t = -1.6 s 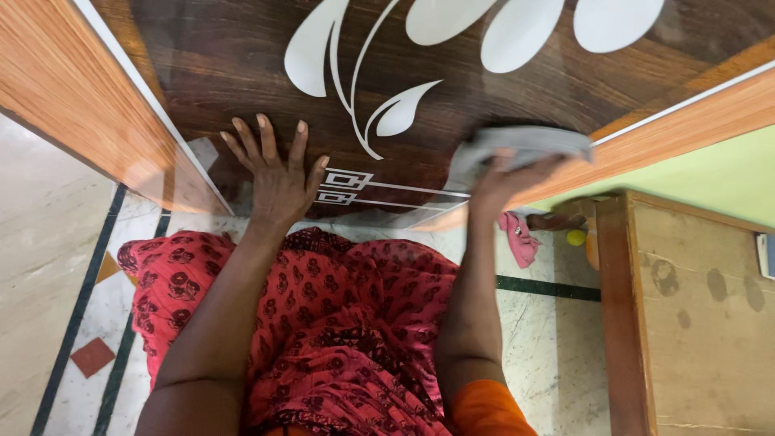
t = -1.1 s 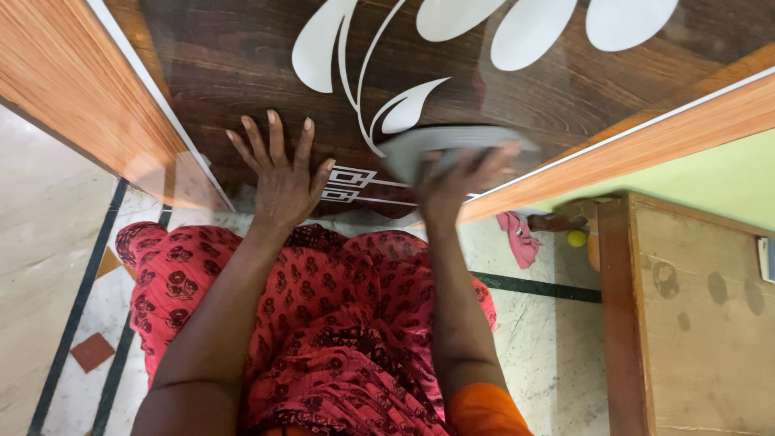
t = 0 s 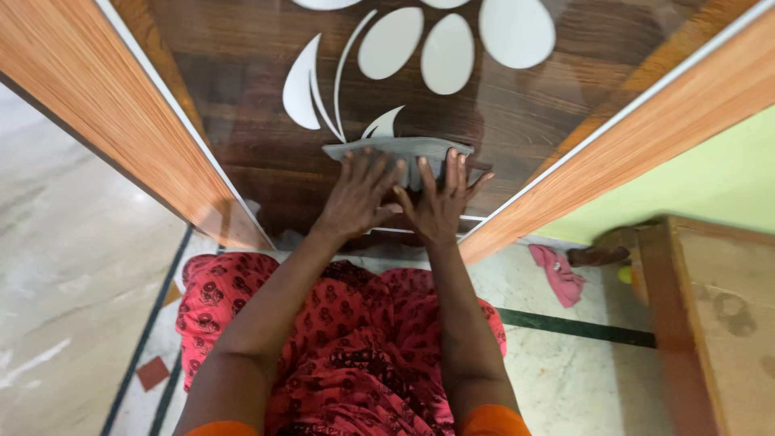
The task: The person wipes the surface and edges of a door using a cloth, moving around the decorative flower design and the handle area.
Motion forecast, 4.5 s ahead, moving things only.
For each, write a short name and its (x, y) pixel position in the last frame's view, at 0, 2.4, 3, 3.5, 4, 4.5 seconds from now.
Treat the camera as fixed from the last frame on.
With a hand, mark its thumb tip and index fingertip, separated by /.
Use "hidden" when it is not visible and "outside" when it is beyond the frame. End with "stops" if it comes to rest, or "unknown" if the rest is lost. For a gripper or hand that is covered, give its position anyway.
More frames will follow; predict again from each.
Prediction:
grey cleaning cloth: (402, 157) (628, 145) (426, 180) (405, 120) outside (342, 175)
left hand: (399, 208)/(395, 158) (576, 153)/(645, 147) (401, 207)/(421, 181) (390, 163)/(387, 104) (373, 19)/outside (336, 198)/(317, 159)
right hand: (401, 183)/(428, 158) (596, 215)/(604, 201) (440, 199)/(459, 181) (405, 153)/(426, 118) (417, 9)/outside (358, 185)/(357, 160)

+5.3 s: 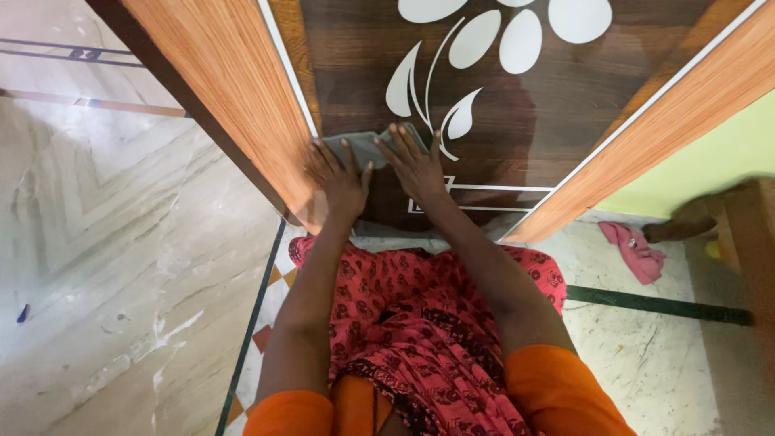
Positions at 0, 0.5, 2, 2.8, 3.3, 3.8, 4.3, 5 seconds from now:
grey cleaning cloth: (367, 149) (304, 22) (505, 105) (618, 77) (561, 147) (418, 15) (459, 113) (319, 80)
left hand: (372, 161)/(342, 135) (290, 23)/outside (475, 125)/(477, 84) (348, 130)/(297, 116) (367, 162)/(332, 138) (357, 157)/(327, 133) (343, 158)/(309, 138) (325, 150)/(291, 140)
right hand: (393, 156)/(377, 136) (323, 32)/outside (506, 133)/(524, 100) (589, 77)/(663, 65) (574, 118)/(599, 118) (409, 40)/outside (438, 132)/(450, 99) (312, 117)/(295, 79)

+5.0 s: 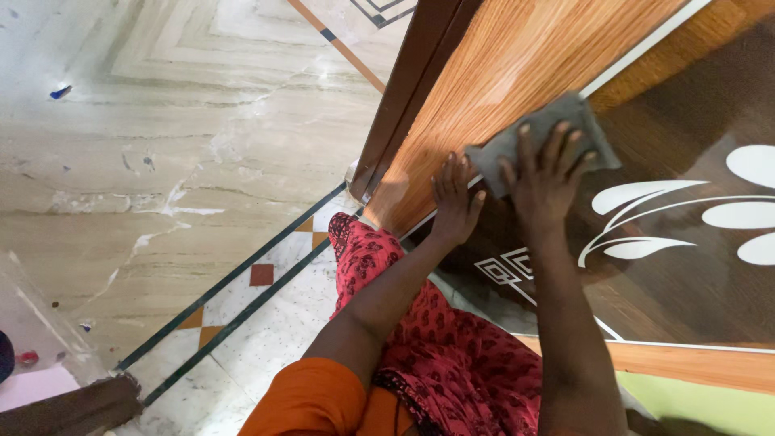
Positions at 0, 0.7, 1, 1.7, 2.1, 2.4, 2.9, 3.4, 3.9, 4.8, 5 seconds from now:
grey cleaning cloth: (542, 143) (711, 74) (563, 54) (630, 156) outside (660, 351) (715, 267) (582, 246) outside outside outside
left hand: (484, 193)/(463, 160) (486, 195)/(469, 162) (478, 192)/(456, 161) (493, 200)/(480, 164) (480, 203)/(464, 166) stops
right hand: (500, 159)/(527, 127) (713, 76)/outside (522, 67)/(564, 20) (577, 186)/(604, 141) outside (685, 345)/(716, 378) (656, 242)/(742, 272) (555, 249)/(570, 230) outside outside outside

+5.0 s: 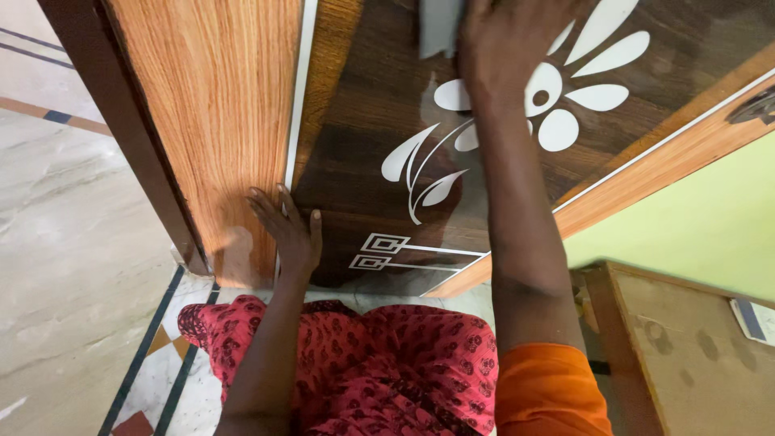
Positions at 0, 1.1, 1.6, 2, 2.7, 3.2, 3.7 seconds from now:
grey cleaning cloth: (466, 22) (261, 2) (266, 187) (558, 50) (524, 245) (554, 167) (416, 191)
left hand: (317, 210)/(277, 185) (302, 206)/(263, 186) (287, 209)/(244, 190) (302, 206)/(264, 183) (307, 200)/(261, 183) (305, 205)/(263, 186) (308, 208)/(269, 185)
right hand: outside outside (291, 219)/(252, 201) (508, 65)/(565, 14) (515, 232)/(545, 234) (537, 173)/(568, 169) (382, 208)/(402, 178)

